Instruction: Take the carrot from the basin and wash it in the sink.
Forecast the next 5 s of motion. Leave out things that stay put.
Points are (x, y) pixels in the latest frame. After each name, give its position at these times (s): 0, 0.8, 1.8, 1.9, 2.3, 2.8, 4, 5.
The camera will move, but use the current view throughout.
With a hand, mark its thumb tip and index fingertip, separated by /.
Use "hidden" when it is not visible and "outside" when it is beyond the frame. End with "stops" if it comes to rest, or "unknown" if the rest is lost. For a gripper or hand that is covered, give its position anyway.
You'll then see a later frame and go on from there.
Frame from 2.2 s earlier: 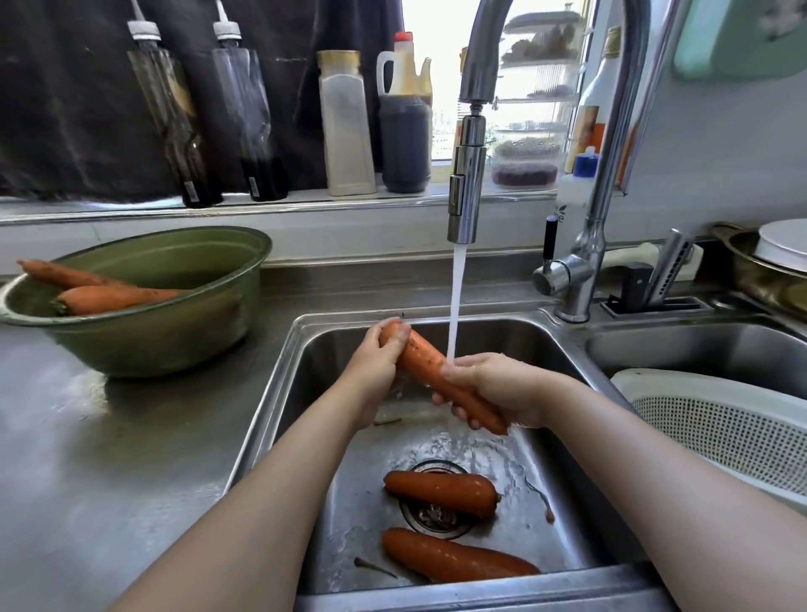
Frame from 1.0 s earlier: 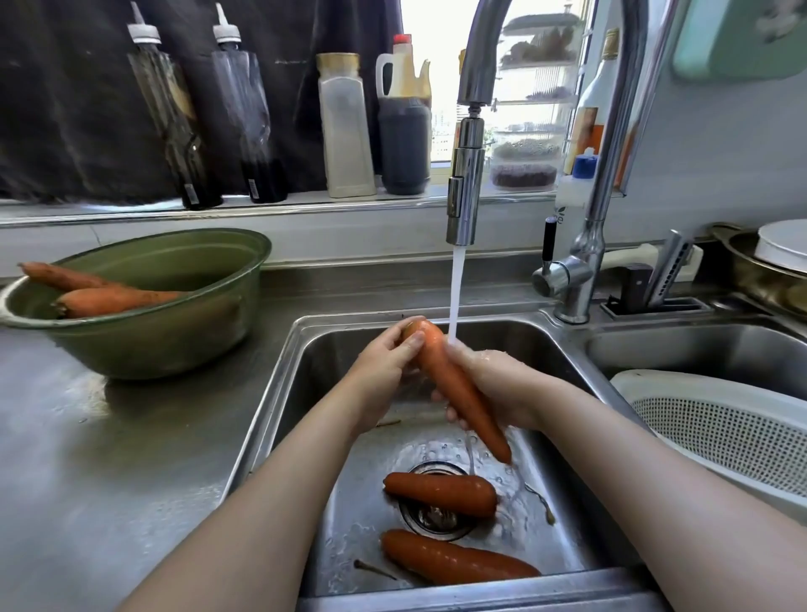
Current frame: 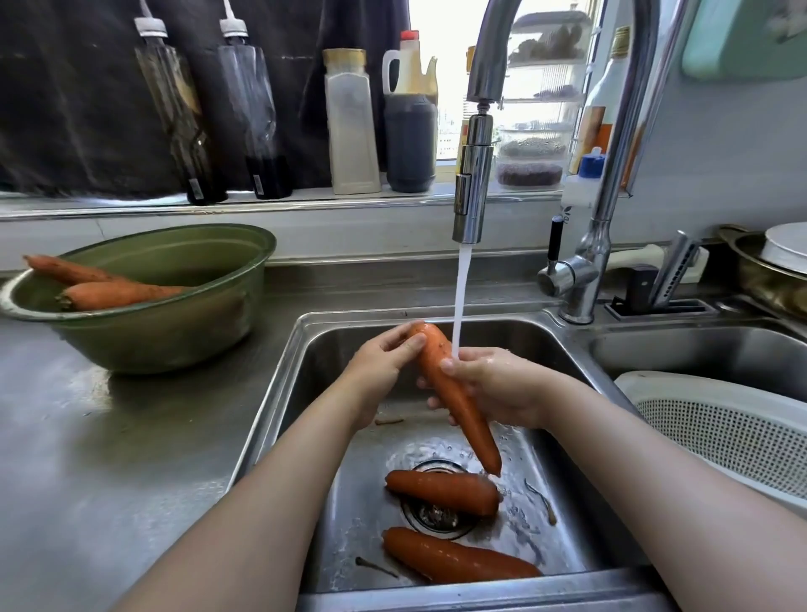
right hand: (438, 358)/(425, 366) (453, 335)/(435, 377) (437, 363)/(422, 364) (433, 356)/(425, 366) (437, 363)/(427, 371) (440, 368)/(426, 367) (449, 324)/(432, 374) (432, 331)/(427, 376)

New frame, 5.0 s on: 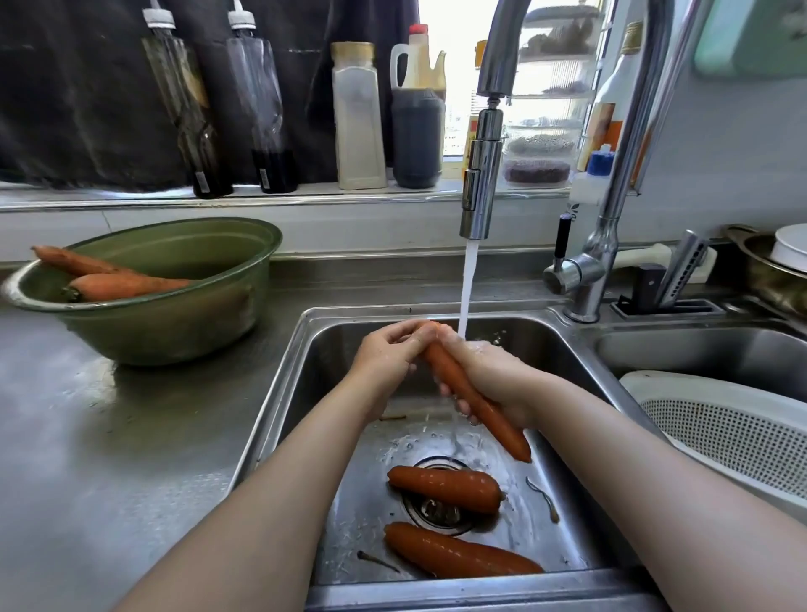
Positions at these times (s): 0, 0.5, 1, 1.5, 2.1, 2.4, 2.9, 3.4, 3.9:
long orange carrot: (472, 390) (474, 393) (476, 395) (480, 397) (479, 396) (468, 404) (459, 415) (458, 412) (466, 408)
right hand: (437, 327)/(431, 372) (441, 329)/(435, 380) (443, 329)/(435, 378) (448, 323)/(441, 380) (456, 320)/(439, 378) (446, 353)/(430, 371) (441, 356)/(431, 378) (438, 369)/(429, 376) (443, 369)/(429, 370)

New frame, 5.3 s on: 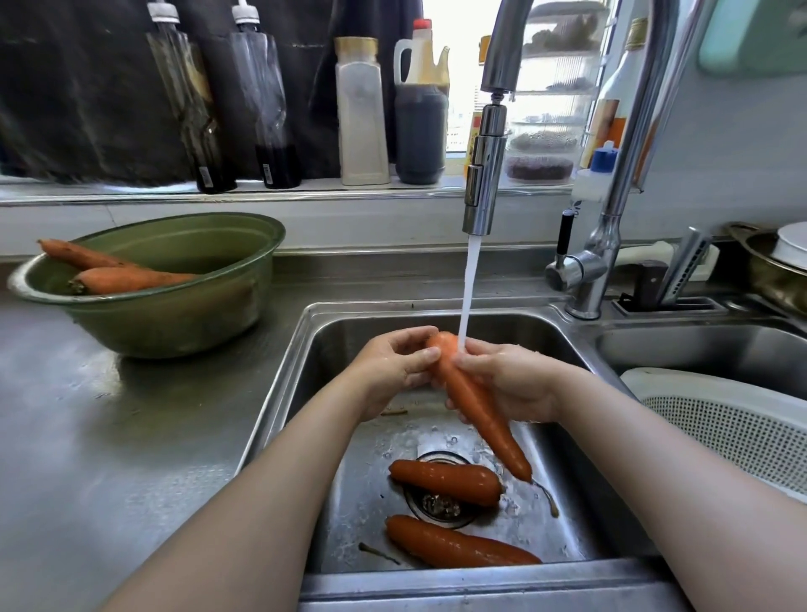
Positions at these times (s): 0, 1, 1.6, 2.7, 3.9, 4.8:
long orange carrot: (475, 403) (481, 416) (478, 417) (485, 403) (473, 404) (458, 370)
left hand: (442, 354)/(442, 330) (451, 364)/(450, 337) (448, 361)/(449, 337) (444, 342)/(448, 331) (439, 350)/(447, 324) (455, 358)/(470, 374)
right hand: (450, 355)/(433, 346) (456, 340)/(445, 369) (447, 348)/(439, 365) (445, 343)/(439, 369) (455, 343)/(435, 333) (468, 328)/(466, 332)

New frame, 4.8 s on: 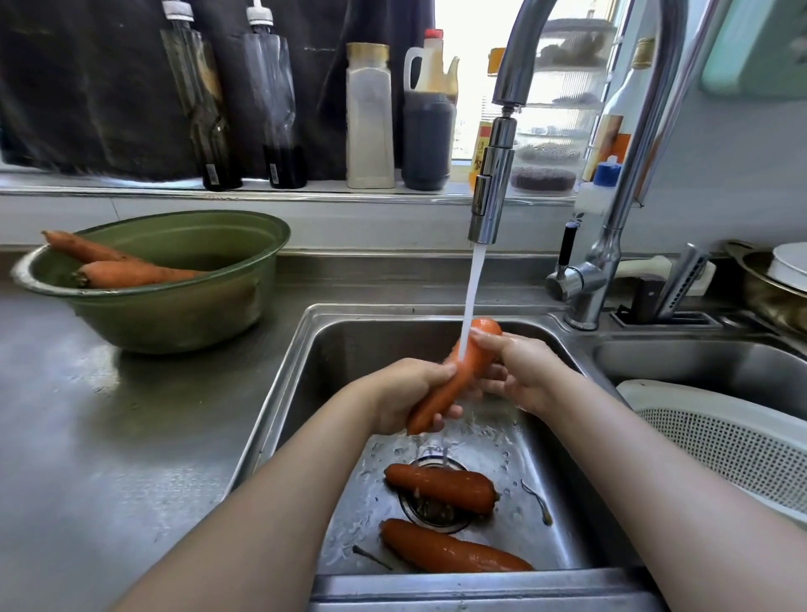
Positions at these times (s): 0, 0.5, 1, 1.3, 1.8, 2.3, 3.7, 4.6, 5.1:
left hand: (454, 364)/(468, 380) (459, 354)/(469, 378) (454, 366)/(468, 376) (461, 355)/(472, 381) (458, 366)/(476, 367) (457, 357)/(468, 388) (459, 363)/(473, 382) (459, 346)/(465, 380) (456, 367)/(472, 374)
right hand: (467, 335)/(465, 338) (463, 325)/(464, 340) (468, 317)/(476, 323) (466, 323)/(476, 323) (463, 317)/(475, 322) (460, 324)/(472, 333) (471, 313)/(479, 324) (459, 322)/(483, 326) (462, 326)/(479, 334)

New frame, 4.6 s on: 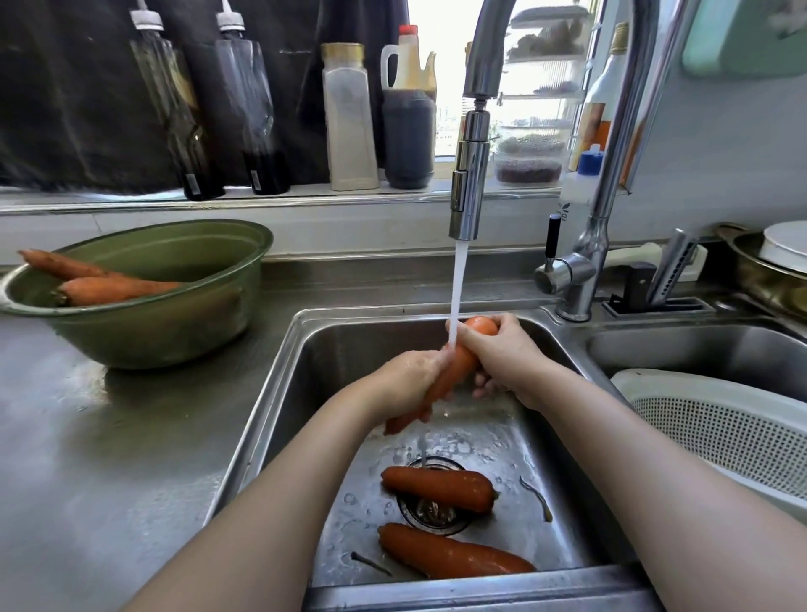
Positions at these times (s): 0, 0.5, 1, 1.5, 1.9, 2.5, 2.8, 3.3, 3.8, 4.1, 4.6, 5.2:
long orange carrot: (445, 375) (448, 382) (447, 377) (452, 376) (449, 370) (454, 378) (454, 373) (457, 371) (455, 365) (454, 361) (458, 367) (454, 359)
left hand: (449, 345)/(457, 379) (447, 366)/(464, 373) (446, 353)/(465, 371) (444, 356)/(465, 361) (450, 346)/(466, 361) (453, 354)/(469, 371) (456, 355)/(467, 360) (462, 367)/(475, 361) (445, 339)/(460, 367) (463, 361)/(465, 376) (456, 368)/(472, 364) (450, 340)/(457, 338)
right hand: (448, 320)/(474, 323) (451, 325)/(470, 331) (454, 319)/(472, 326) (456, 317)/(473, 322) (455, 314)/(473, 319) (458, 320)/(473, 325) (459, 314)/(473, 323) (463, 312)/(479, 321) (460, 313)/(479, 323) (457, 316)/(481, 325) (466, 312)/(483, 322) (460, 304)/(479, 308)

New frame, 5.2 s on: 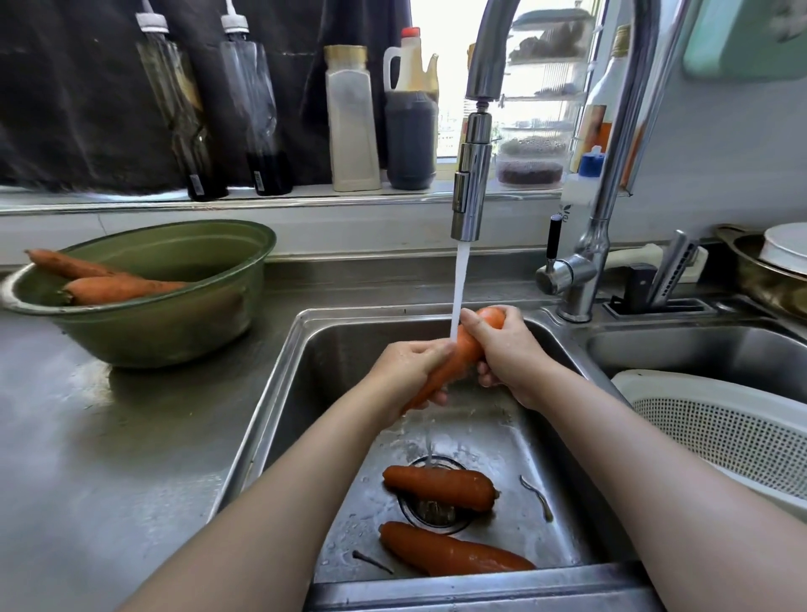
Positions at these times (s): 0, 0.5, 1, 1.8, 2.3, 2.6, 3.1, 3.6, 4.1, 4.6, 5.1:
long orange carrot: (455, 358) (467, 372) (466, 365) (445, 379) (470, 411) (465, 394) (442, 381) (421, 359) (415, 371) (427, 362) (429, 365)
left hand: (452, 339)/(459, 338) (458, 371)/(471, 382) (451, 366)/(465, 365) (409, 351)/(427, 383) (439, 323)/(451, 331) (459, 373)/(464, 376) (458, 413)/(442, 412) (410, 353)/(398, 355) (402, 332)/(383, 340) (418, 315)/(395, 326) (416, 317)/(398, 321)
right hand: (461, 304)/(480, 309) (474, 315)/(482, 340) (481, 312)/(489, 339) (432, 338)/(451, 392) (434, 365)/(435, 384) (453, 323)/(435, 355) (459, 311)/(445, 345) (442, 337)/(436, 349) (421, 359)/(437, 405) (413, 363)/(437, 396) (426, 365)/(442, 398)

